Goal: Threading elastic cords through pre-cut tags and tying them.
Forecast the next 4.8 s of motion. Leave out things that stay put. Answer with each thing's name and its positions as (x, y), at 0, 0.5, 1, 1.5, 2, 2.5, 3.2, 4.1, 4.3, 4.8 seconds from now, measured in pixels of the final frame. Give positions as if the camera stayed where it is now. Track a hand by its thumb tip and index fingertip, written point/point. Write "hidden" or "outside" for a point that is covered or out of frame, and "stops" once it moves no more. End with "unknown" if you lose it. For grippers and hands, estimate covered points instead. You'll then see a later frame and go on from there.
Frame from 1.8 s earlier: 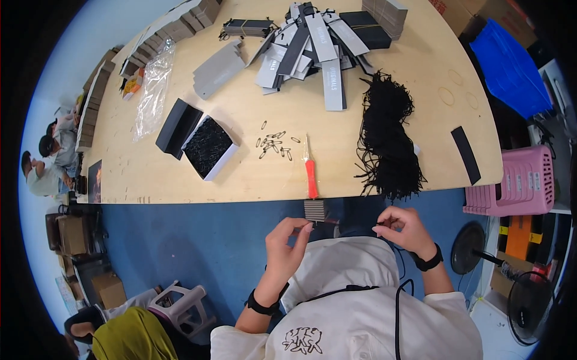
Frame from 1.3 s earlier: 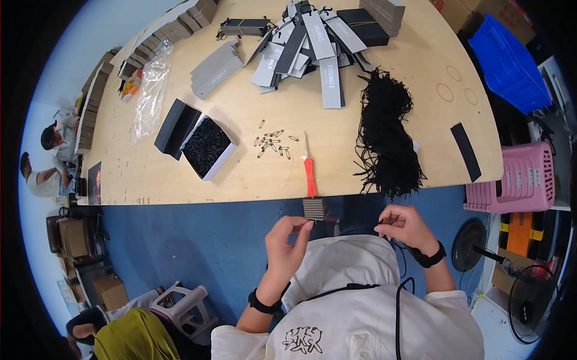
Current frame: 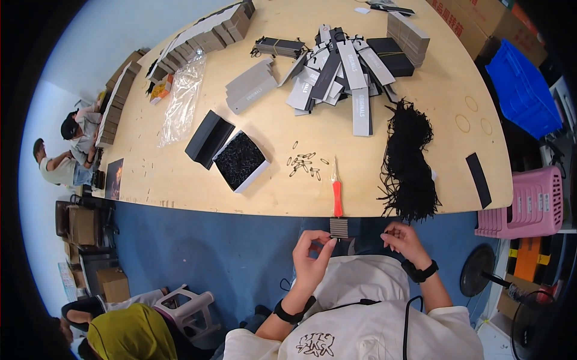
grey and black hang tag with cord: (352, 245) (350, 245) (349, 245) (352, 245) (347, 249) (371, 250) (361, 263) (376, 55) (362, 57) (362, 45)
left hand: (332, 241)/(327, 237) (331, 242)/(327, 239) (330, 242)/(329, 241) (337, 244)/(338, 241) (336, 247)/(337, 245) (361, 260)/(369, 255) (344, 241)/(344, 238) (340, 2)/outside (341, 49)/(326, 33) (326, 54)/(321, 54)
right hand: (382, 237)/(384, 238) (382, 237)/(385, 238) (382, 237)/(385, 238) (384, 242)/(387, 243) (373, 251)/(378, 249) (375, 254)/(376, 248) (362, 278)/(354, 261) (407, 241)/(400, 241) (416, 239)/(410, 240) (471, 211)/(465, 211)

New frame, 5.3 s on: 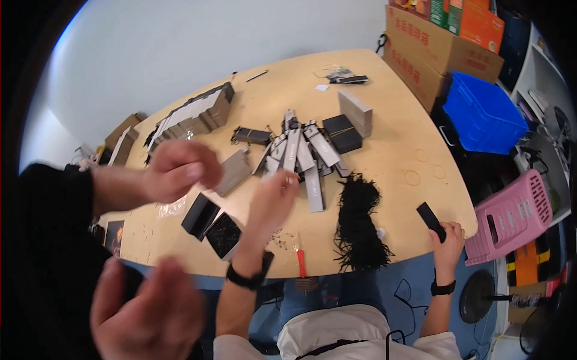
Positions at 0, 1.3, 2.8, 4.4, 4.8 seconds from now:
black rectangular tag: (431, 221) hidden (324, 253) (320, 261) (325, 262)
left hand: (297, 179)/(296, 177) (407, 285)/(420, 267) (336, 282)/(357, 282) (415, 262)/(406, 269) (420, 249)/(411, 259)
right hand: (432, 235)/(443, 223) (383, 253)/(391, 233) (324, 262)/(330, 243) (325, 271)/(330, 257) (329, 272)/(335, 259)

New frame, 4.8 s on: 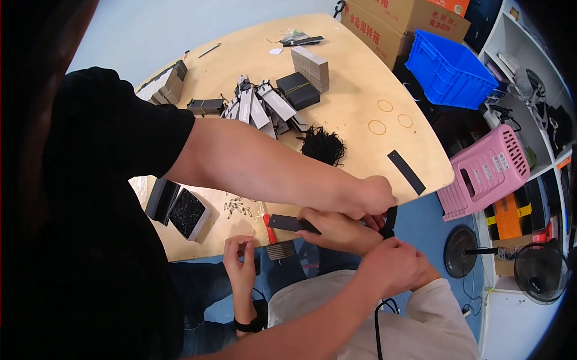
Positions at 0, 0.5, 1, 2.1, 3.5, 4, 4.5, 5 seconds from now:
black rectangular tag: (295, 224) (296, 225) (296, 228) (287, 236) (272, 238) (265, 244) (268, 253) (264, 248)
left hand: (396, 200)/(388, 211) (404, 200)/(393, 210) (385, 243)/(379, 225) (340, 240)/(364, 242) (308, 248)/(327, 242) (307, 248)/(326, 240) (352, 285)/(365, 266) (367, 271)/(377, 245)
right hand: (301, 234)/(305, 220) (303, 234)/(304, 220) (306, 234)/(312, 218) (292, 246)/(290, 221) (278, 248)/(274, 230) (271, 253)/(268, 236) (280, 262)/(280, 246) (273, 257)/(272, 241)

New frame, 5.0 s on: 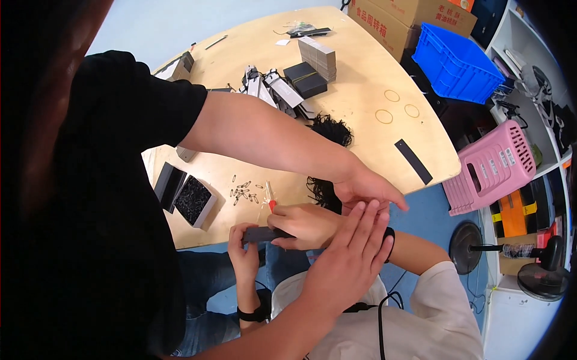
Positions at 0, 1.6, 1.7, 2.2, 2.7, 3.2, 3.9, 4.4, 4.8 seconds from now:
left hand: (373, 259)/(384, 232) (388, 282)/(395, 266) (388, 282)/(395, 266) (379, 265)/(388, 262) (376, 271)/(387, 271) (384, 274)/(393, 262) (410, 252)/(408, 239) (417, 253)/(414, 238) (379, 246)/(387, 241)

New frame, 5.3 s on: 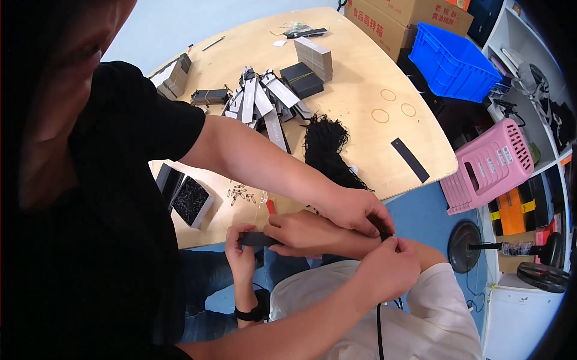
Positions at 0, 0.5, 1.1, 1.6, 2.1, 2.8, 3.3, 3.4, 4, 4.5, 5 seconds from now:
black rectangular tag: (262, 239) (262, 239) (272, 232) (289, 241) (263, 246) (347, 177) (386, 160) stops
black elastic cord: hidden hidden hidden hidden hidden hidden hidden hidden (310, 192) (300, 190) (340, 216)
left hand: (376, 237)/(390, 238) (260, 234)/(262, 221) (249, 233)/(249, 228) (278, 248)/(273, 231) (253, 240)/(246, 232) (256, 227)/(255, 221) (247, 226)/(244, 218) (246, 219)/(242, 209) (237, 211)/(234, 204) (242, 220)/(240, 215) (247, 228)/(247, 222)
right hand: (278, 255)/(279, 237) (273, 254)/(270, 237) (283, 241)/(281, 224) (301, 252)/(297, 233) (331, 185)/(332, 180) (350, 191)/(351, 184) (337, 195)/(338, 187) (322, 201)/(321, 192) (313, 197)/(313, 194) (307, 198)/(309, 195) (348, 197)/(352, 193)

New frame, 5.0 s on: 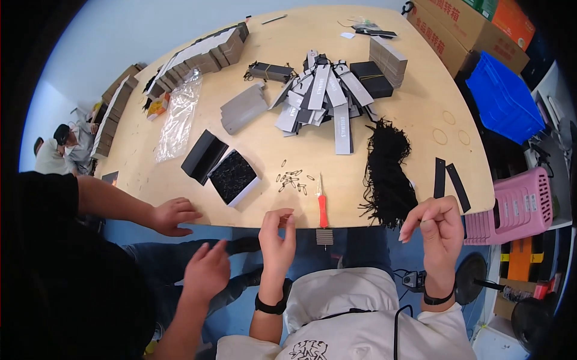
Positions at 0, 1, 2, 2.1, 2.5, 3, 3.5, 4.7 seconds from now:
black elastic cord: (410, 234) (387, 226) (378, 230) (380, 228) (374, 221) (371, 217) (375, 211) (364, 213)
left hand: (290, 218)/(290, 213) (300, 227)/(301, 221) (301, 226)/(302, 220) (301, 225)/(302, 219) (295, 227)/(297, 223) (367, 282)/(375, 276) (342, 269)/(347, 260) (321, 290)/(351, 276)
right hand: (423, 218)/(425, 215) (391, 224)/(391, 221) (382, 228)/(380, 225) (383, 226)/(381, 222) (379, 221)/(377, 216) (377, 217)/(375, 212) (381, 210)/(380, 204) (369, 218)/(367, 214)

